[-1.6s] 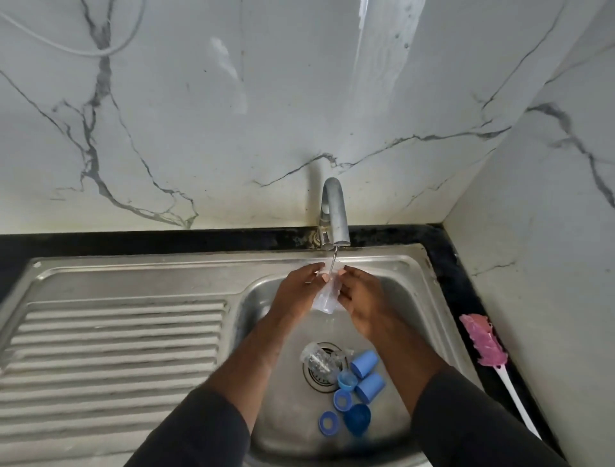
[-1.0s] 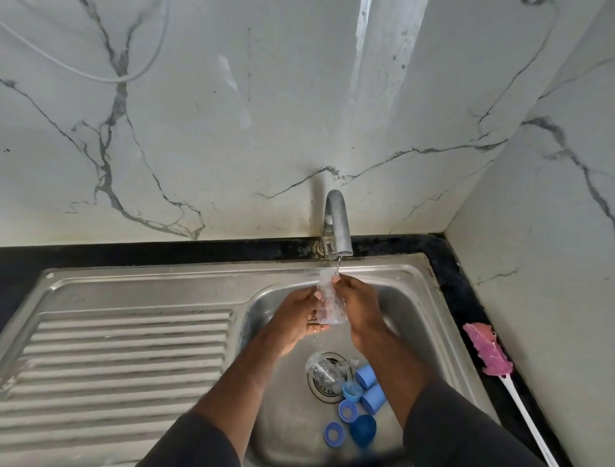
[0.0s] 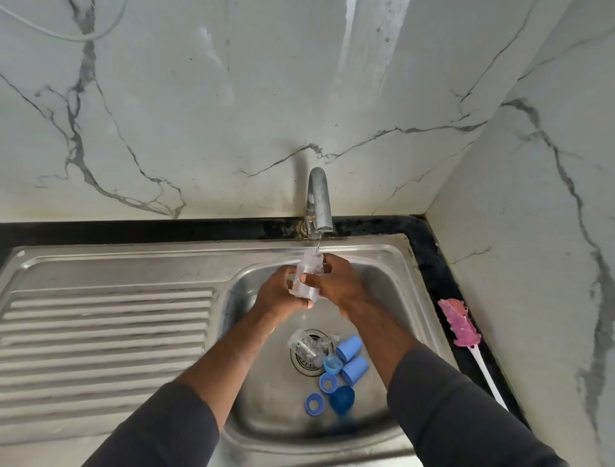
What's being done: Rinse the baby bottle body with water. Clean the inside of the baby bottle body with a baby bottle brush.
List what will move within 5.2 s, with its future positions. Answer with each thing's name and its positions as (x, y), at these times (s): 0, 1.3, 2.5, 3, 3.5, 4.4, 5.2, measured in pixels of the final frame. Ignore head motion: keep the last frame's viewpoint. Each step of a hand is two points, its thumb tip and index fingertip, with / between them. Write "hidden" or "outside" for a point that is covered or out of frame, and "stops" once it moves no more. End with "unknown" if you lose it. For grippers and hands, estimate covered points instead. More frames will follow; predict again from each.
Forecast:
clear plastic baby bottle body: (307, 275) (311, 276) (315, 285) (313, 265) (303, 284) (322, 332) (376, 347)
left hand: (317, 306)/(304, 277) (277, 256)/(279, 259) (318, 261)/(311, 280) (282, 289)/(283, 281) (281, 292)/(280, 282) (328, 319)/(329, 331) (376, 335)/(380, 347)
right hand: (299, 280)/(307, 263) (307, 280)/(315, 255) (320, 269)/(312, 270) (306, 282)/(312, 255) (300, 283)/(312, 258) (338, 307)/(330, 306) (489, 380)/(490, 381)

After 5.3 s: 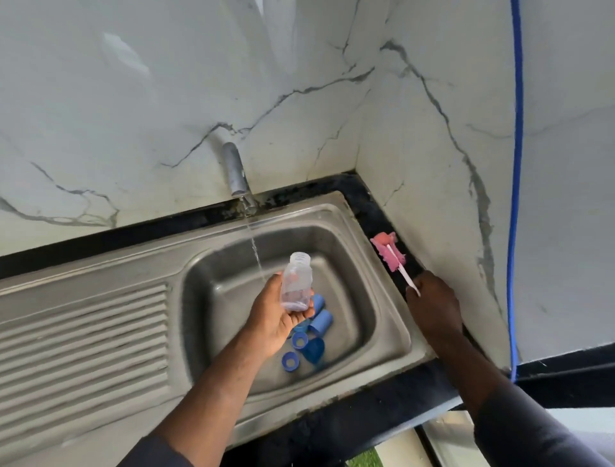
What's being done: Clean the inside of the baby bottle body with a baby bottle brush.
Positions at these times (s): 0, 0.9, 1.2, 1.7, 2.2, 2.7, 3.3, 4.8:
clear plastic baby bottle body: (297, 283) (216, 287) (210, 300) (209, 292) (218, 270) (232, 266) (241, 267) (225, 267)
pink sponge bottle brush with white handle: (393, 257) (219, 305) (208, 318) (215, 302) (243, 289) (266, 271) (275, 261) (253, 270)
left hand: (287, 276)/(305, 283) (155, 278)/(217, 267) (155, 285)/(218, 277) (164, 273)/(212, 269) (185, 252)/(231, 258) (216, 248)/(243, 258) (228, 254)/(250, 263) (211, 251)/(240, 255)
right hand: (412, 290)/(415, 292) (275, 322)/(283, 332) (264, 328)/(273, 334) (269, 314)/(281, 320) (294, 303)/(305, 303) (308, 286)/(322, 290) (314, 284)/(328, 283) (291, 290)/(302, 294)

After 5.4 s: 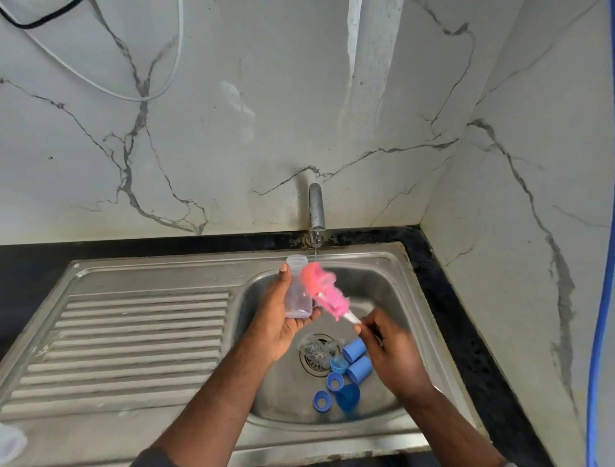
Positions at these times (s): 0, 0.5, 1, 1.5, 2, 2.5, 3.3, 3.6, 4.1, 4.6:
clear plastic baby bottle body: (298, 289) (292, 283) (288, 282) (268, 304) (247, 291) (244, 289) (268, 295) (270, 294) (275, 292) (281, 301)
pink sponge bottle brush with white handle: (331, 299) (331, 296) (329, 298) (311, 297) (301, 304) (298, 301) (301, 300) (308, 303) (318, 299) (322, 300)
left hand: (290, 270)/(309, 277) (286, 263)/(305, 271) (271, 265)/(300, 272) (283, 283)/(279, 283) (267, 289)/(257, 279) (260, 297)/(258, 279) (286, 314)/(280, 270) (287, 310)/(275, 270) (295, 307)/(278, 278) (292, 299)/(285, 282)
right hand: (355, 328)/(364, 336) (357, 328)/(365, 334) (351, 329)/(360, 339) (342, 330)/(348, 340) (328, 337)/(328, 337) (325, 333)/(321, 336) (328, 326)/(330, 329) (337, 329)/(337, 330) (348, 325)/(347, 323) (351, 323)/(349, 321)

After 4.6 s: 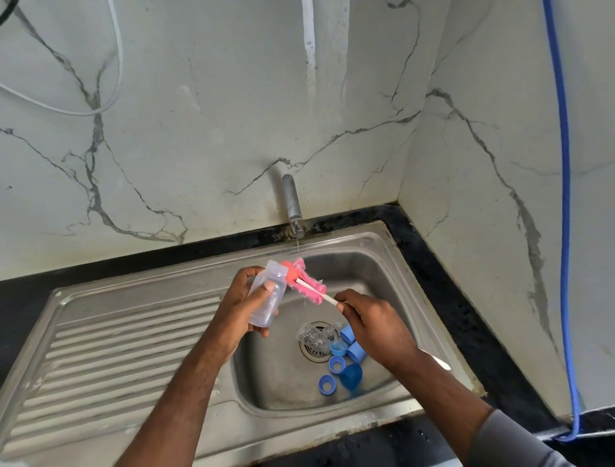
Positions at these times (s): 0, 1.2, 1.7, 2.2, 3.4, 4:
clear plastic baby bottle body: (267, 294) (245, 300) (248, 305) (261, 306) (260, 305) (248, 276)
pink sponge bottle brush with white handle: (308, 286) (322, 283) (316, 308) (318, 311) (292, 306) (259, 279)
left hand: (277, 289)/(270, 275) (250, 304)/(250, 288) (257, 315)/(252, 290) (271, 314)/(266, 291) (270, 308)/(259, 291) (242, 272)/(232, 261)
right hand: (339, 304)/(337, 302) (348, 307)/(343, 303) (345, 319)/(338, 321) (318, 316)/(305, 300) (318, 326)/(304, 284) (336, 299)/(330, 288)

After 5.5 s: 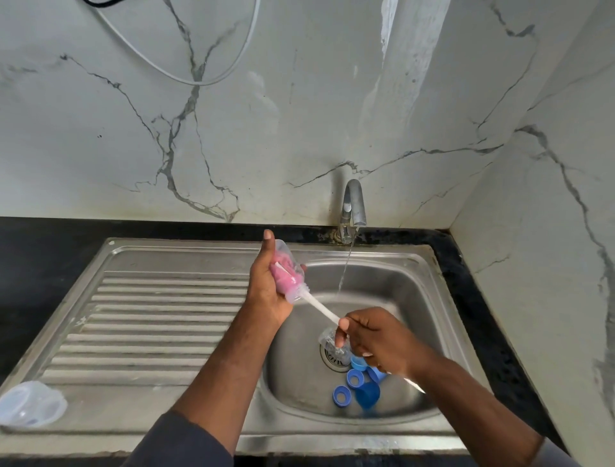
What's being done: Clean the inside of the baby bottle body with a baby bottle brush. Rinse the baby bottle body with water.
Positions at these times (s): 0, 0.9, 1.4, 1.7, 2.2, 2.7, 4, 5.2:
clear plastic baby bottle body: (286, 272) (300, 279) (299, 269) (311, 264) (323, 260) (326, 262) (392, 327) (347, 272)
pink sponge bottle brush with white handle: (290, 280) (303, 286) (304, 280) (317, 271) (327, 268) (328, 270) (445, 312) (482, 323)
left hand: (276, 233)/(290, 248) (297, 242)/(303, 254) (280, 245)/(301, 247) (286, 239)/(313, 245) (306, 241)/(326, 247) (313, 235)/(330, 242) (390, 309)/(397, 324) (338, 260)/(343, 262)
right hand: (341, 319)/(342, 346) (349, 322)/(344, 341) (350, 311)/(349, 332) (354, 308)/(357, 316) (353, 309)/(356, 316) (345, 316)/(354, 319) (468, 349)/(472, 352) (345, 256)/(343, 258)

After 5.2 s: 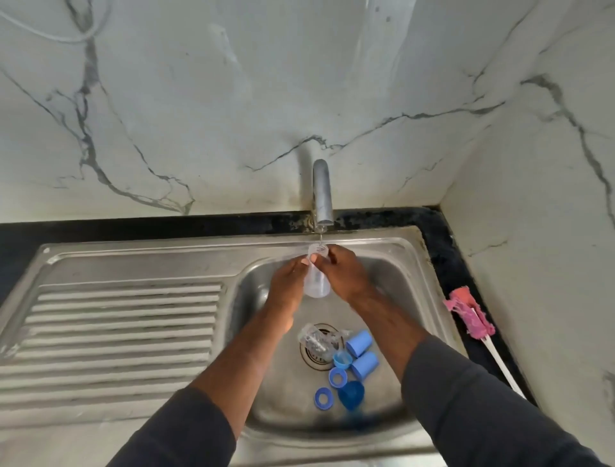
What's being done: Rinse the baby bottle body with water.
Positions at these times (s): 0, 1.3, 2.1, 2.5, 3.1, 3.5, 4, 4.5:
clear plastic baby bottle body: (317, 272) (320, 262) (319, 279) (311, 261) (320, 284) (316, 277) (317, 253) (317, 258)
left hand: (306, 258)/(313, 260) (321, 260)/(318, 253) (317, 281)/(313, 262) (325, 279)/(308, 258) (297, 289)/(305, 276) (303, 274)/(309, 263) (278, 268)/(286, 253) (273, 271)/(281, 255)
right hand: (313, 254)/(313, 255) (316, 263)/(314, 251) (311, 270)/(313, 262) (316, 260)/(311, 250) (313, 294)/(316, 269) (317, 283)/(317, 258) (311, 265)/(323, 234) (314, 268)/(326, 239)

